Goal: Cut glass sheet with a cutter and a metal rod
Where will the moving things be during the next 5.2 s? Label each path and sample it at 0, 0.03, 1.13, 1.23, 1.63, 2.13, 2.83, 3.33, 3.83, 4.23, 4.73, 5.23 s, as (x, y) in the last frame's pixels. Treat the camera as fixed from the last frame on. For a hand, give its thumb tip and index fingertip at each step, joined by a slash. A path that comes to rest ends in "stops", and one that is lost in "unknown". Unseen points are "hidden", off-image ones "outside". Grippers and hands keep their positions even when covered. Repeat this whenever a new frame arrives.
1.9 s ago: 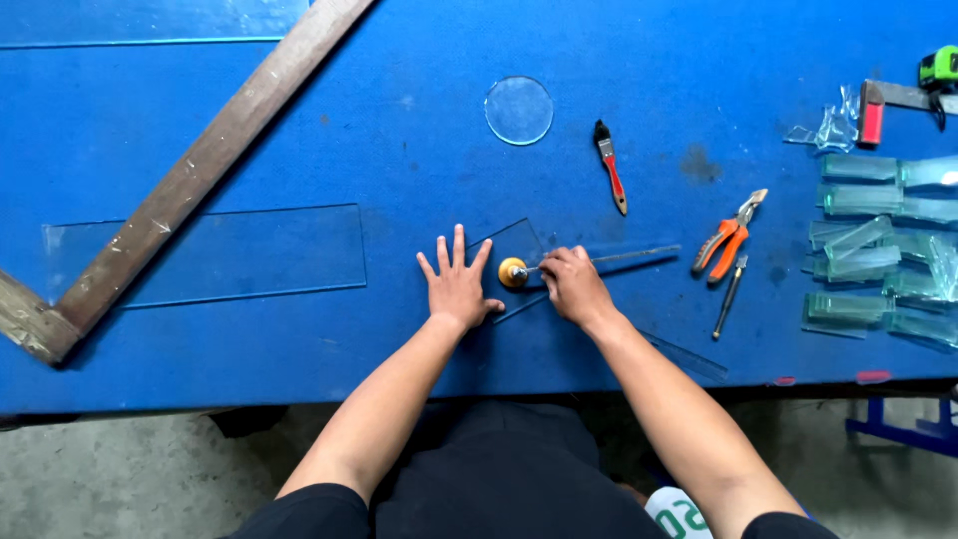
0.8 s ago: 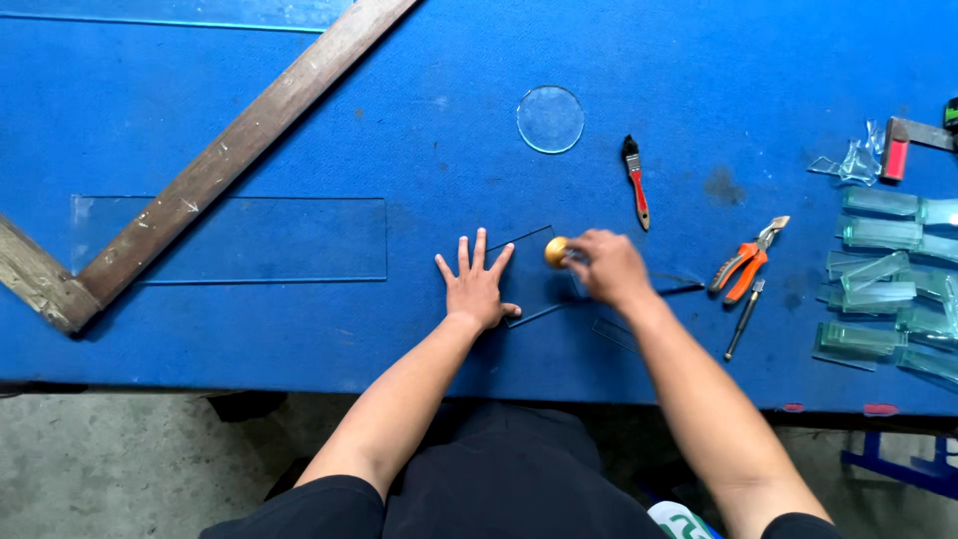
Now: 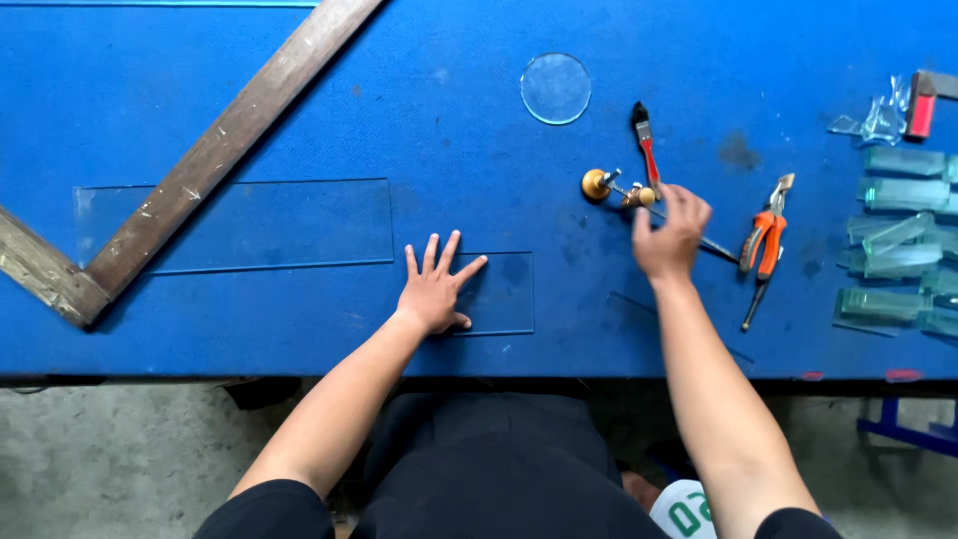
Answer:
small square glass sheet: (491, 293) (491, 294) (491, 307) (492, 307) (497, 328) (492, 345) stops
pen-style glass cutter: (756, 299) (756, 299) (752, 295) (735, 302) (597, 356) (514, 420) (494, 420) (490, 412) (491, 418) (490, 415) (497, 418) (496, 409)
left hand: (467, 327)/(485, 258) (467, 329)/(485, 260) (485, 316)/(479, 253) (484, 316)/(485, 264) (489, 337)/(491, 287) (479, 362)/(483, 304) (466, 373)/(479, 321) (462, 389)/(480, 322) (461, 388)/(480, 320) (461, 388)/(480, 321) (462, 388)/(480, 321) (449, 373)/(482, 313)
right hand: (644, 213)/(659, 186) (657, 218)/(672, 194) (750, 287)/(747, 284) (733, 290)/(731, 280) (591, 351)/(592, 338) (504, 424)/(501, 402) (486, 419)/(483, 410) stops

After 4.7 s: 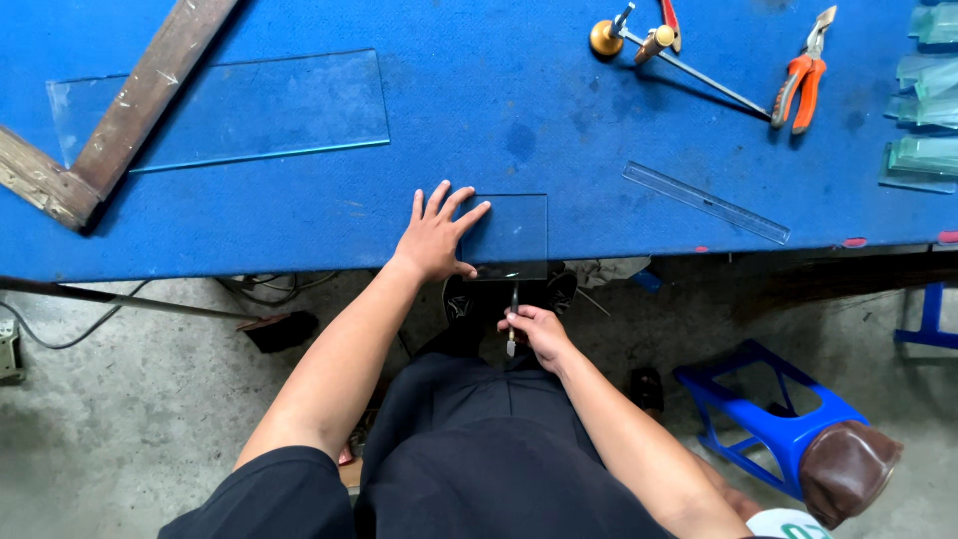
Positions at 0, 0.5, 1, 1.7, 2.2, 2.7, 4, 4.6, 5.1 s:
small square glass sheet: (506, 237) (501, 234) (496, 235) (496, 233) (489, 236) (490, 238) (485, 236) stops
left hand: (474, 278)/(488, 205) (459, 264)/(489, 196) (495, 270)/(503, 214) (484, 269)/(507, 214) (472, 266)/(509, 226) (482, 276)/(512, 222) (467, 290)/(511, 230) (461, 285)/(508, 231) (482, 275)/(488, 201)

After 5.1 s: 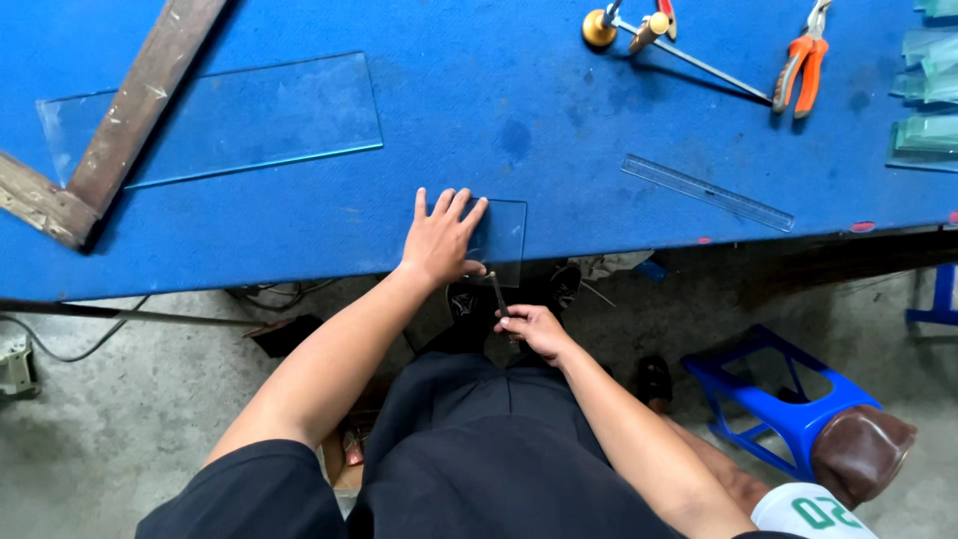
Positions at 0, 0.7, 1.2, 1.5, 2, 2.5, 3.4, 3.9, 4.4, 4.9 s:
left hand: (482, 275)/(485, 201) (480, 275)/(486, 197) (481, 275)/(480, 193) (480, 275)/(475, 184) (467, 270)/(471, 192) (487, 254)/(441, 189) (484, 261)/(469, 183) (480, 265)/(479, 186) (479, 264)/(493, 187) (479, 263)/(502, 188)

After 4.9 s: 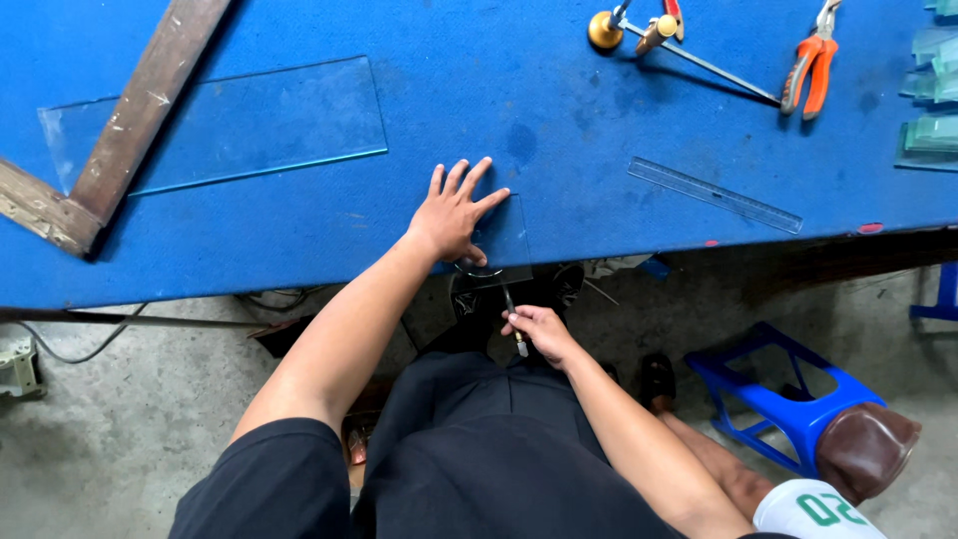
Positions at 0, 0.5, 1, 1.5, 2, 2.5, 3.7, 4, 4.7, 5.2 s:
left hand: (482, 266)/(506, 192) (483, 264)/(478, 195) (480, 271)/(493, 207) (481, 268)/(493, 206) (471, 264)/(502, 204) (487, 258)/(453, 191) (487, 259)/(471, 189) (485, 260)/(481, 188) (481, 260)/(492, 190) (479, 261)/(498, 191)

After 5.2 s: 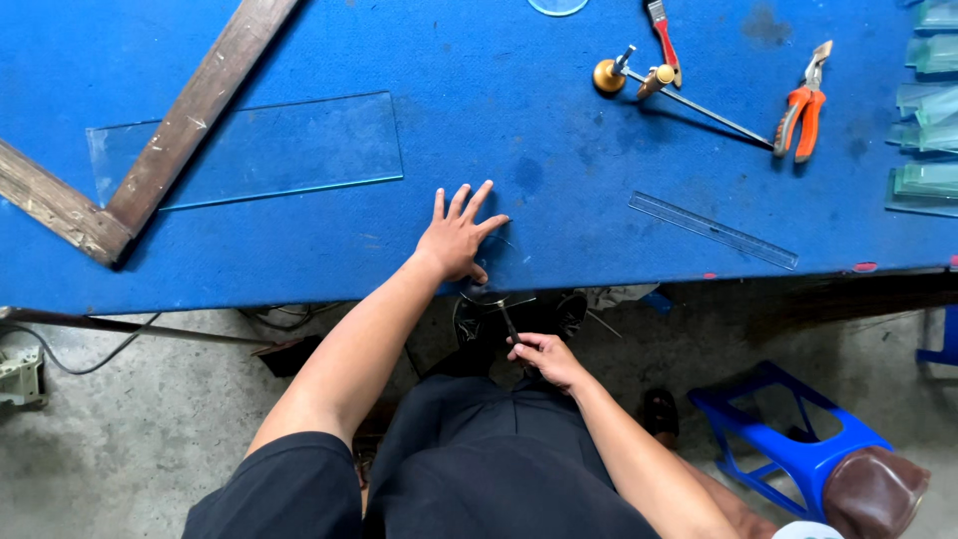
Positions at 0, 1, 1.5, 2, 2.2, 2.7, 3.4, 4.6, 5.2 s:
left hand: (484, 284)/(505, 218) (486, 287)/(491, 226) (486, 288)/(491, 228) (484, 286)/(493, 226) (483, 284)/(495, 224) (488, 294)/(492, 228) (489, 293)/(494, 228) (453, 304)/(451, 311) (477, 281)/(432, 213)

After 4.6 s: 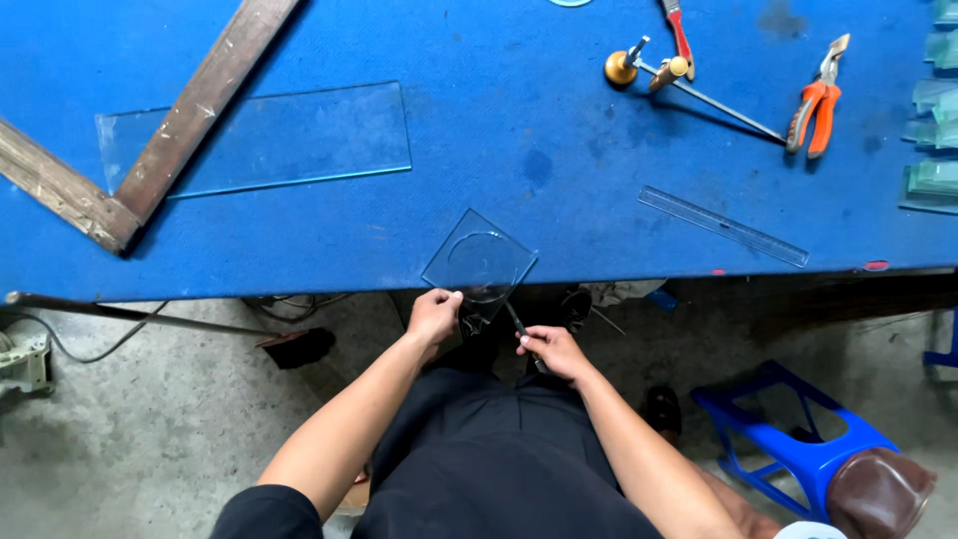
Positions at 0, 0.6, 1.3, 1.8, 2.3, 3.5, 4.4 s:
small square glass sheet: (481, 265) (482, 265) (483, 265) (483, 266) (482, 264) (478, 224) (533, 161)
pen-style glass cutter: (524, 334) (521, 333) (526, 327) (532, 332) (528, 326) (750, 155) (752, 161)
left hand: (460, 297)/(458, 304) (486, 273)/(442, 204) (486, 274)/(436, 203) (485, 273)/(437, 203) (485, 273)/(459, 214) (456, 245)/(440, 232) (490, 174)/(482, 153)
right hand: (522, 340)/(516, 334) (522, 347)/(516, 337) (524, 338)/(517, 331) (529, 336)/(522, 331) (529, 337)/(521, 329) (761, 156)/(777, 140) (751, 173)/(758, 165)

